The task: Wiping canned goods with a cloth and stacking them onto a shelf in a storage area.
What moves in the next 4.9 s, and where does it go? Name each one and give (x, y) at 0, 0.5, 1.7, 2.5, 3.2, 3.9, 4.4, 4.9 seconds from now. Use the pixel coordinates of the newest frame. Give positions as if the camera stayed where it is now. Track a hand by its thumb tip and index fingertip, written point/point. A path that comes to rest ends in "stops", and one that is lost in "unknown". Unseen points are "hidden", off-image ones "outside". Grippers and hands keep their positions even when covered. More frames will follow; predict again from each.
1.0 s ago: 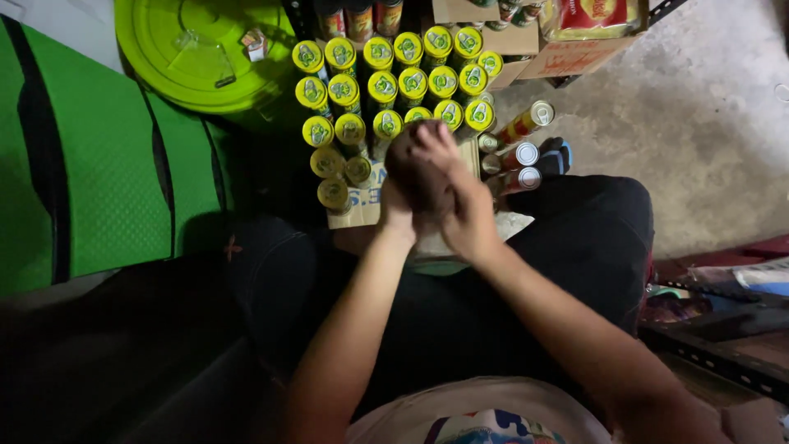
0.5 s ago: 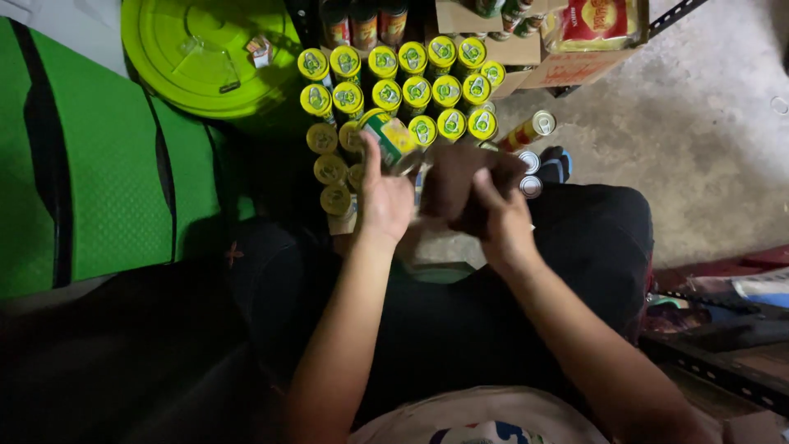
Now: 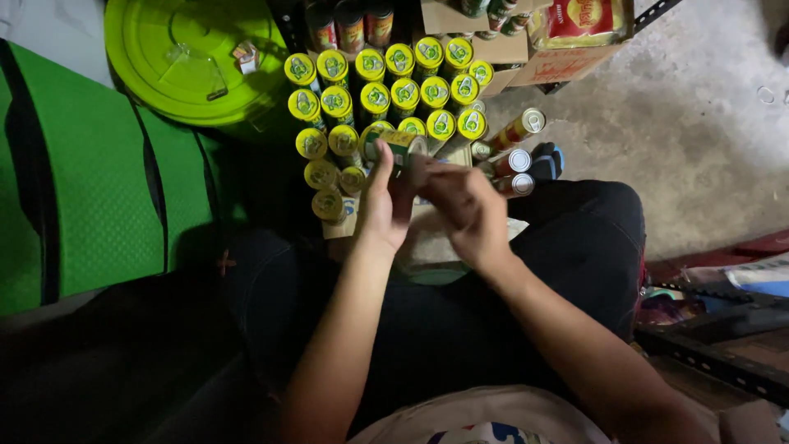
green and yellow sardine can: (397, 149) (412, 152) (433, 156) (429, 153) (432, 157) (414, 146) (411, 134) (430, 133)
dark brown cloth: (441, 191) (466, 177) (468, 158) (457, 185) (457, 196) (487, 103) (447, 114) (447, 114)
left hand: (381, 148)/(415, 149) (398, 152)/(415, 140) (448, 179)/(436, 139) (426, 174)/(430, 126) (421, 175)/(431, 128) (432, 162)/(407, 115) (426, 145)/(405, 115) (420, 154)/(404, 108)
right hand: (428, 198)/(437, 179) (445, 185)/(457, 165) (463, 174)/(455, 143) (463, 198)/(449, 171) (455, 203)/(444, 173) (486, 82)/(489, 68) (461, 151)/(439, 110) (462, 166)/(449, 120)

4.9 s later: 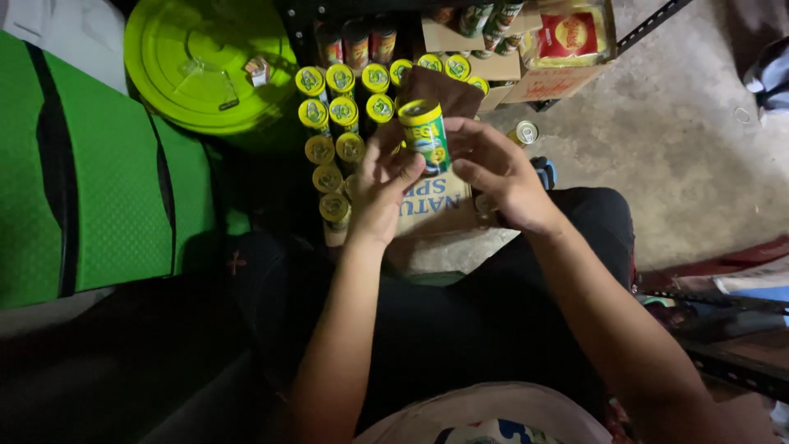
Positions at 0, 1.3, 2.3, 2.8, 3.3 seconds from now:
green and yellow sardine can: (425, 137) outside outside hidden hidden
left hand: (417, 158)/(402, 119) outside outside unknown
right hand: (455, 168)/(443, 126) outside outside outside (528, 152)/(577, 109)

